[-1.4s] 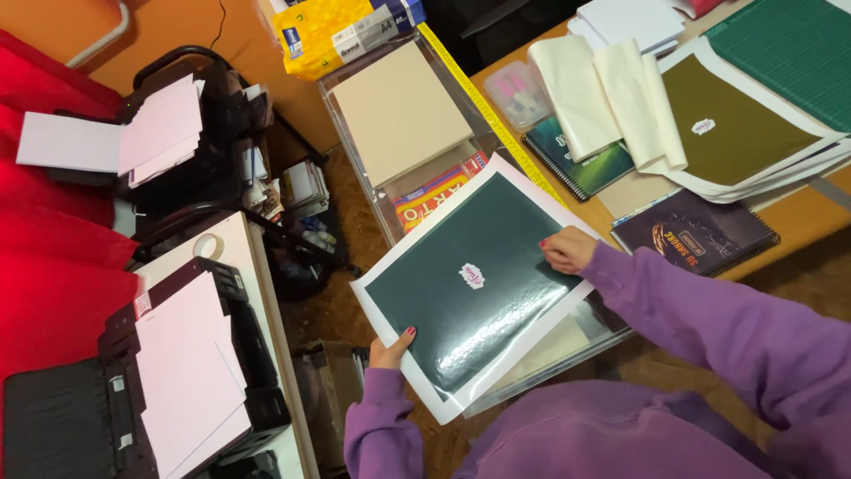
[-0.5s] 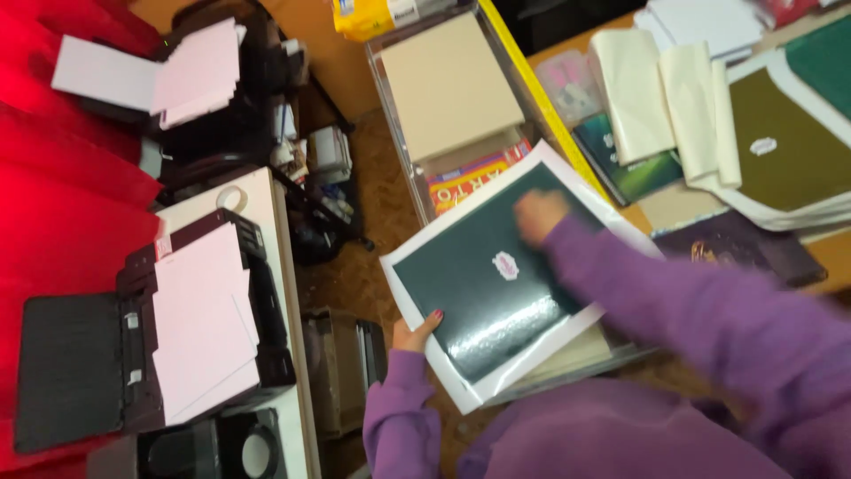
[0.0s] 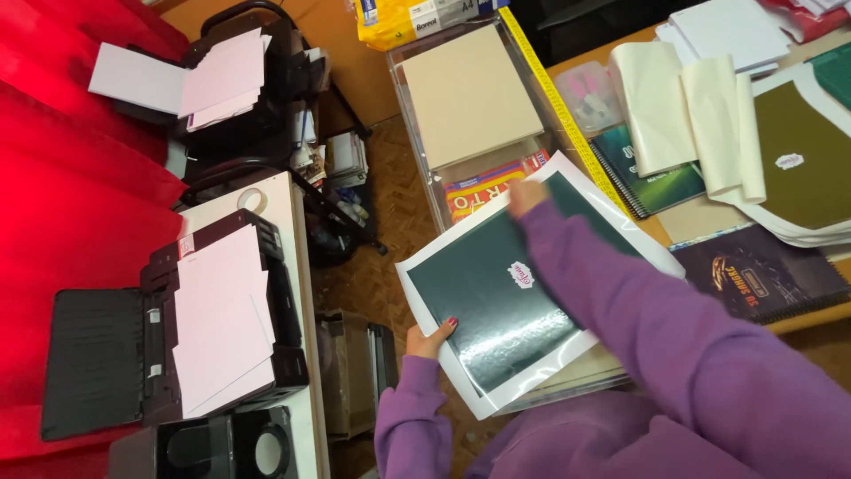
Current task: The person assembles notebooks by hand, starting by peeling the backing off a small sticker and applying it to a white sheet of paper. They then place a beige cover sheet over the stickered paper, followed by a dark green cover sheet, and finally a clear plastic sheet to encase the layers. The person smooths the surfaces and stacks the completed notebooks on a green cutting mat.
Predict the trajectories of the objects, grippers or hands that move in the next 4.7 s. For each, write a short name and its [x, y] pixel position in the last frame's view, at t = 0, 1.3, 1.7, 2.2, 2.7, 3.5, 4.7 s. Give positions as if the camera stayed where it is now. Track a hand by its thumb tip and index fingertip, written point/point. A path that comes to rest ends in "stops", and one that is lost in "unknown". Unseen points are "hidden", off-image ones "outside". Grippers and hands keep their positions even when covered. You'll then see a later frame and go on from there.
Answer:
cardboard cover with white-bordered green sheet: [527, 279] [515, 282] [516, 283] [516, 278] [522, 278] [534, 271] [491, 269]
left hand: [458, 320]/[450, 320] [445, 323]/[437, 324] [450, 316]/[441, 318] [447, 313]/[440, 317] [452, 313]/[445, 317] [408, 306]/[444, 309] [411, 331]/[409, 330]
right hand: [505, 202]/[509, 203] [534, 265]/[551, 281] [548, 201]/[560, 221] [603, 245]/[632, 270] [529, 311]/[530, 309] [397, 276]/[423, 283] [576, 209]/[566, 191]

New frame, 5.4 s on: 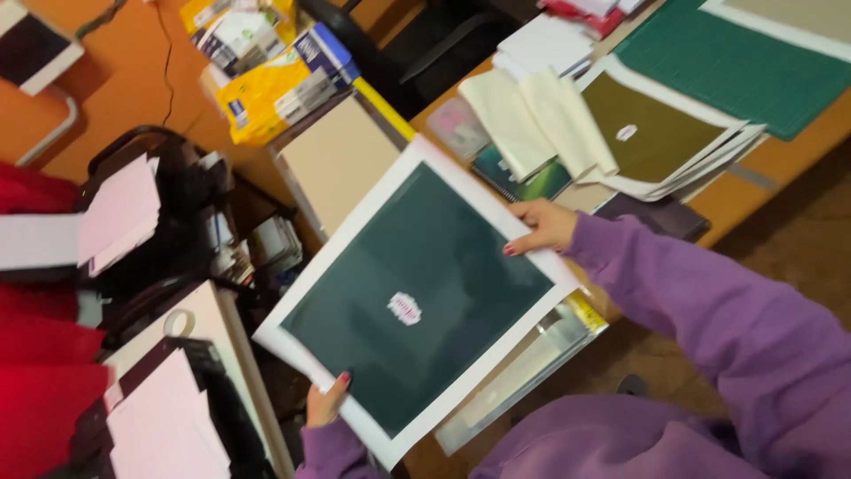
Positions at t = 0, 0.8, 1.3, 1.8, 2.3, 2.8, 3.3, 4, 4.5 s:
cardboard cover with white-bordered green sheet: [412, 303] [526, 239] [621, 142] [695, 77] [729, 96] [757, 104] [705, 113] [724, 94] [718, 98]
left hand: [347, 374]/[342, 361] [397, 273]/[345, 234] [462, 132]/[468, 130] [628, 128]/[609, 122] [705, 175]/[668, 173] [738, 173]/[703, 171] [706, 166]/[681, 167] [727, 149]/[704, 157] [716, 154]/[697, 161]
right hand: [508, 253]/[496, 232] [630, 159]/[607, 147] [705, 134]/[699, 112] [744, 127]/[758, 127] [776, 137]/[786, 140] [844, 136]/[843, 122] [802, 137]/[791, 135] outside outside

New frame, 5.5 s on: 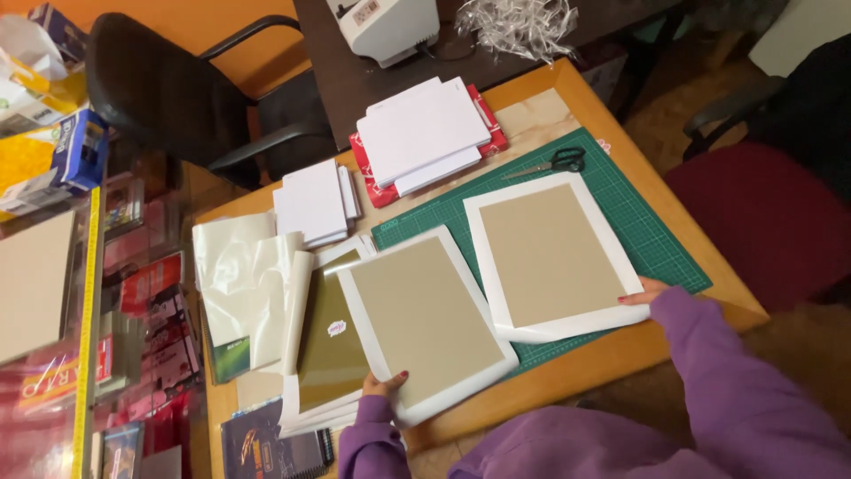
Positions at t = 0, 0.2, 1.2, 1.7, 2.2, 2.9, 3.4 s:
cardboard cover with white-bordered green sheet: [425, 321] [396, 314] [517, 272] [513, 302] [449, 288] [450, 246] [450, 246]
beige cardboard cover with white border: [552, 257] [547, 265] [543, 215] [567, 183] [571, 173] [525, 258] [527, 269]
left hand: [405, 372]/[398, 366] [384, 370]/[376, 366] [518, 321]/[497, 320] [493, 349]/[478, 355] [449, 313]/[439, 324] [561, 309]/[544, 310] [602, 308]/[593, 319]
right hand: [618, 299]/[619, 281] [629, 309]/[620, 282] [617, 275]/[605, 264] [631, 243]/[626, 237] [645, 225]/[634, 221] [589, 233]/[574, 234] [586, 232]/[566, 230]

